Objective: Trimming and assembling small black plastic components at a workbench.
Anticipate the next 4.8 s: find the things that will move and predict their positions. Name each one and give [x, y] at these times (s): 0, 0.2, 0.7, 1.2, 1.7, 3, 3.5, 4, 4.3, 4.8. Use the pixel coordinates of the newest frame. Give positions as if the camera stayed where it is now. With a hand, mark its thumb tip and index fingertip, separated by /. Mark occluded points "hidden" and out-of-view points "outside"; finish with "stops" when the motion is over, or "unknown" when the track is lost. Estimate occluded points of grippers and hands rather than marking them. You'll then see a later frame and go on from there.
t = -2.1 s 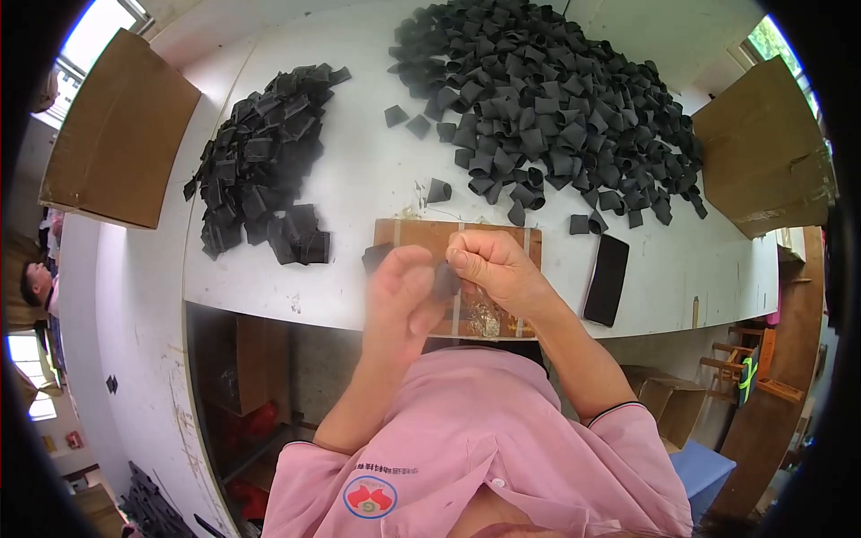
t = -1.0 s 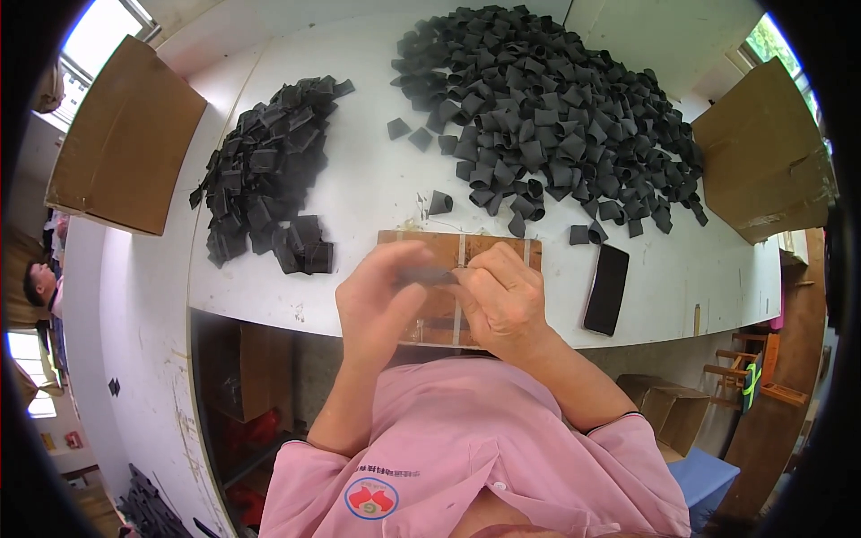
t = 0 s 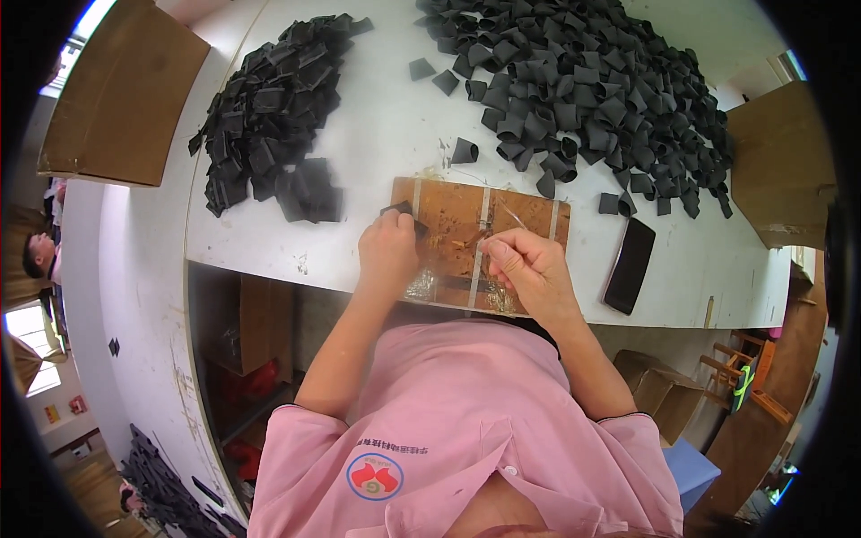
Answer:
black fabric sleeve: [418, 229] [416, 230] [462, 243] [480, 279] [472, 248] [477, 235] [470, 231] [491, 266] [494, 268] [502, 246]
left hand: [407, 237]/[405, 224] [402, 225]/[399, 218] [453, 263]/[446, 252] [450, 267]/[452, 255] [446, 245]/[464, 216] [467, 240]/[465, 223] [451, 252]/[441, 213] [474, 273]/[472, 262] [474, 273]/[470, 266] [452, 272]/[449, 273]
right hand: [495, 244]/[487, 254] [479, 263]/[478, 265] [472, 264]/[474, 252] [501, 262]/[497, 284] [484, 224]/[486, 252] [481, 247]/[494, 232] [494, 245]/[506, 244] [509, 278]/[505, 280] [489, 298]/[508, 285] [522, 260]/[528, 258]

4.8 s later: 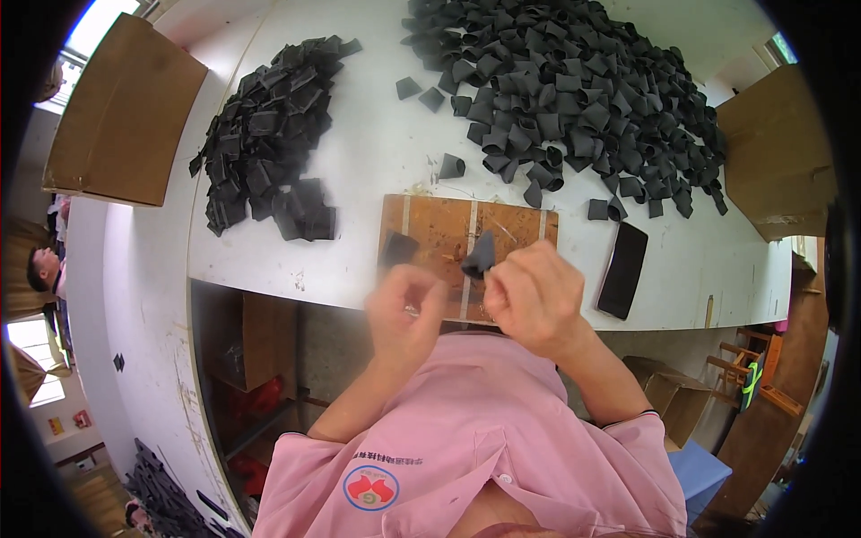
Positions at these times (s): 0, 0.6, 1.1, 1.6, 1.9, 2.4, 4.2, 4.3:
black fabric sleeve: [400, 250] [397, 249] [476, 307] [482, 313] [470, 285] [470, 281] [427, 249] [427, 249]
left hand: [437, 284]/[433, 285] [379, 245]/[376, 244] [442, 301]/[444, 286] [457, 301]/[459, 297] [457, 291]/[456, 288] [459, 287]/[457, 274] [390, 243]/[397, 240] [389, 245]/[396, 240]
right hand: [501, 268]/[505, 266] [458, 304]/[461, 298] [479, 279]/[474, 286] [481, 284]/[478, 290] [489, 274]/[506, 260] [482, 278]/[486, 273] [443, 276]/[460, 247] [445, 273]/[461, 247]

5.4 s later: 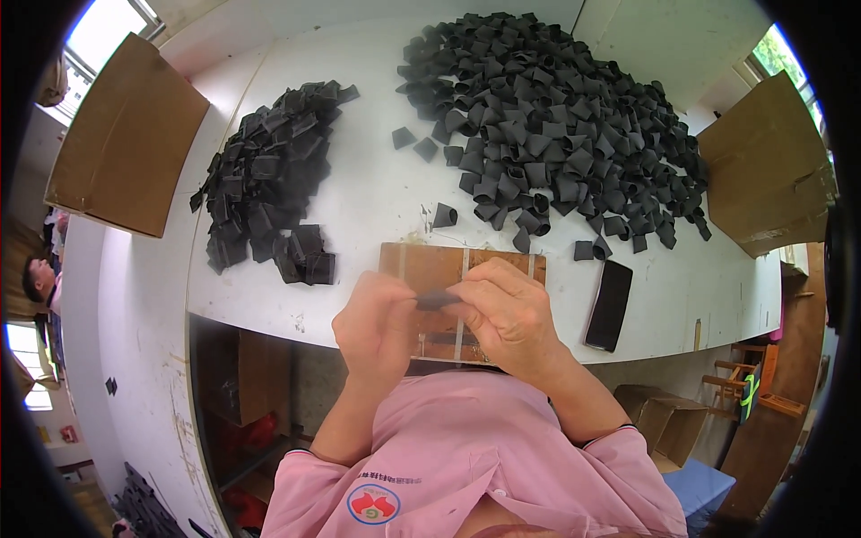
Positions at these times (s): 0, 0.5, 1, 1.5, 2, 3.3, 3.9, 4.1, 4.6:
black fabric sleeve: [435, 300] [436, 301] [457, 299] hidden hidden hidden hidden hidden hidden
bunch of flat black sleeves: [304, 256] [304, 256] [304, 256] [304, 256] [305, 239] [406, 283] stops
black fabric sleeve: hidden hidden hidden hidden hidden hidden [488, 331] [484, 340] [468, 332]
left hand: [416, 300]/[406, 297] [415, 299]/[416, 292] [450, 303]/[449, 287] [346, 273]/[320, 252] [315, 252]/[312, 235] [373, 274]/[369, 272] [441, 333]/[451, 338] [446, 325]/[455, 332] [460, 337]/[459, 332]
right hand: [452, 304]/[452, 291] [451, 313]/[458, 298] [457, 310]/[461, 299] [562, 211]/[535, 220] [513, 297]/[499, 311] [478, 339]/[472, 340] [494, 340]/[499, 328] [497, 349]/[496, 338] [475, 351]/[480, 328]

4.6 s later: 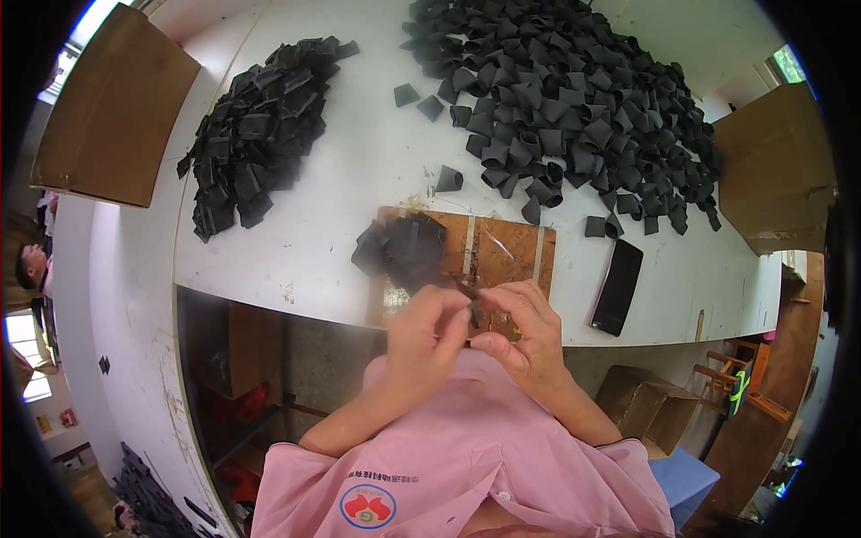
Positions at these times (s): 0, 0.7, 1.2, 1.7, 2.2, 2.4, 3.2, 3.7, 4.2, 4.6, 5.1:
black fabric sleeve: [475, 309] [473, 311] [459, 305] [466, 281] [471, 282] [437, 269] [463, 276] [455, 274] [460, 275] hidden hidden
left hand: [466, 314]/[464, 308] [461, 316]/[462, 296] [420, 299]/[438, 262] [447, 272]/[438, 225] [448, 271]/[456, 270] [393, 255]/[404, 256] [436, 278]/[439, 266] [444, 272]/[444, 261] [459, 272]/[453, 265] [364, 244]/[348, 230] [373, 271]/[373, 262]
right hand: [482, 330]/[489, 306] [489, 306]/[485, 298] [486, 262]/[486, 292] [481, 257]/[489, 241] [451, 302]/[469, 269] [455, 296]/[474, 269] [462, 285]/[474, 269] [455, 280]/[471, 265] [461, 283]/[473, 269] [595, 169]/[563, 170] [453, 308]/[445, 315]

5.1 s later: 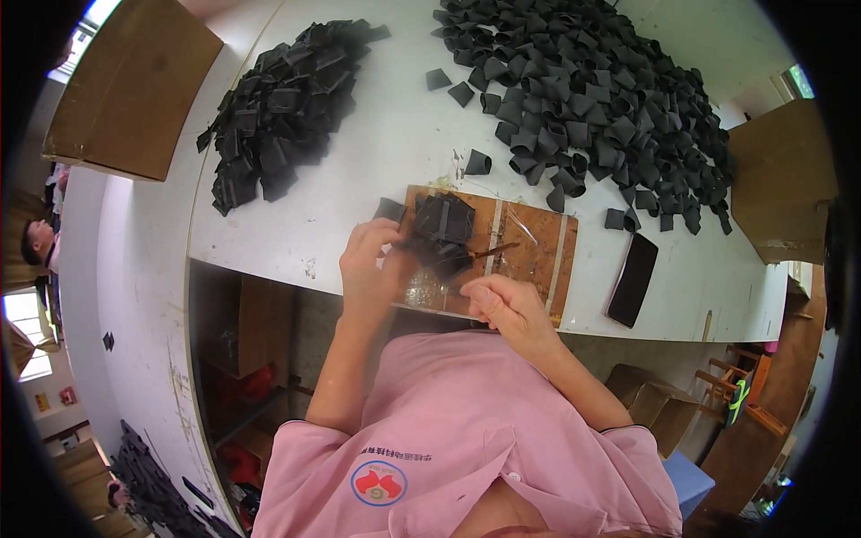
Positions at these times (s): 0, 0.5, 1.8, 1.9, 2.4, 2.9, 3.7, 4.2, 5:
black fabric sleeve: [417, 250] [484, 296] [482, 282] [481, 281] [474, 279] [481, 277] [486, 262] [510, 254] [494, 244]
left hand: [396, 249]/[397, 240] [458, 296]/[459, 269] [473, 285]/[471, 284] [472, 284]/[471, 281] [466, 276]/[466, 273] [470, 276]/[464, 257] [453, 249]/[469, 229] [493, 252]/[496, 238] [474, 235]/[469, 234]
right hand: [478, 286]/[468, 294] [500, 277]/[492, 279] [492, 291]/[496, 280] [495, 290]/[495, 280] [491, 294]/[486, 279] [493, 274]/[497, 269] [498, 232]/[495, 257] [490, 280]/[521, 235] [492, 268]/[511, 238]

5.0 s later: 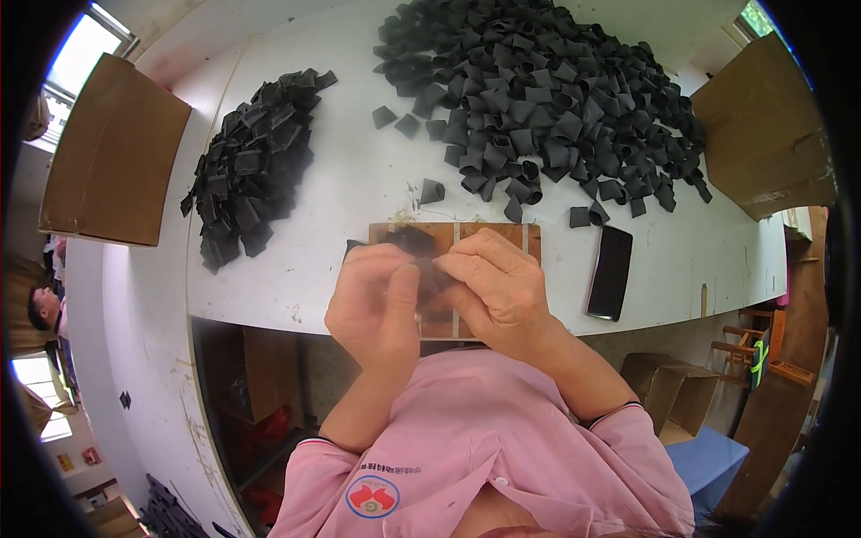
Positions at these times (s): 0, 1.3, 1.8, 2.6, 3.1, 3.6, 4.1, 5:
black fabric sleeve: [354, 247] [354, 247] [354, 247] [359, 251] [415, 286] [423, 291] [425, 297] [444, 305]
left hand: [406, 269]/[402, 269] [414, 278]/[412, 265] [424, 279]/[416, 272] [342, 254]/[335, 249] [417, 293]/[422, 285] [408, 297]/[398, 283] [413, 300]/[410, 293] [430, 300]/[423, 284]
right hand: [435, 294]/[445, 265] [439, 285]/[449, 276] [437, 282]/[447, 270] [495, 238]/[483, 243] [424, 315]/[436, 301] [457, 317]/[458, 307] [448, 329]/[451, 311] [459, 297]/[461, 306]

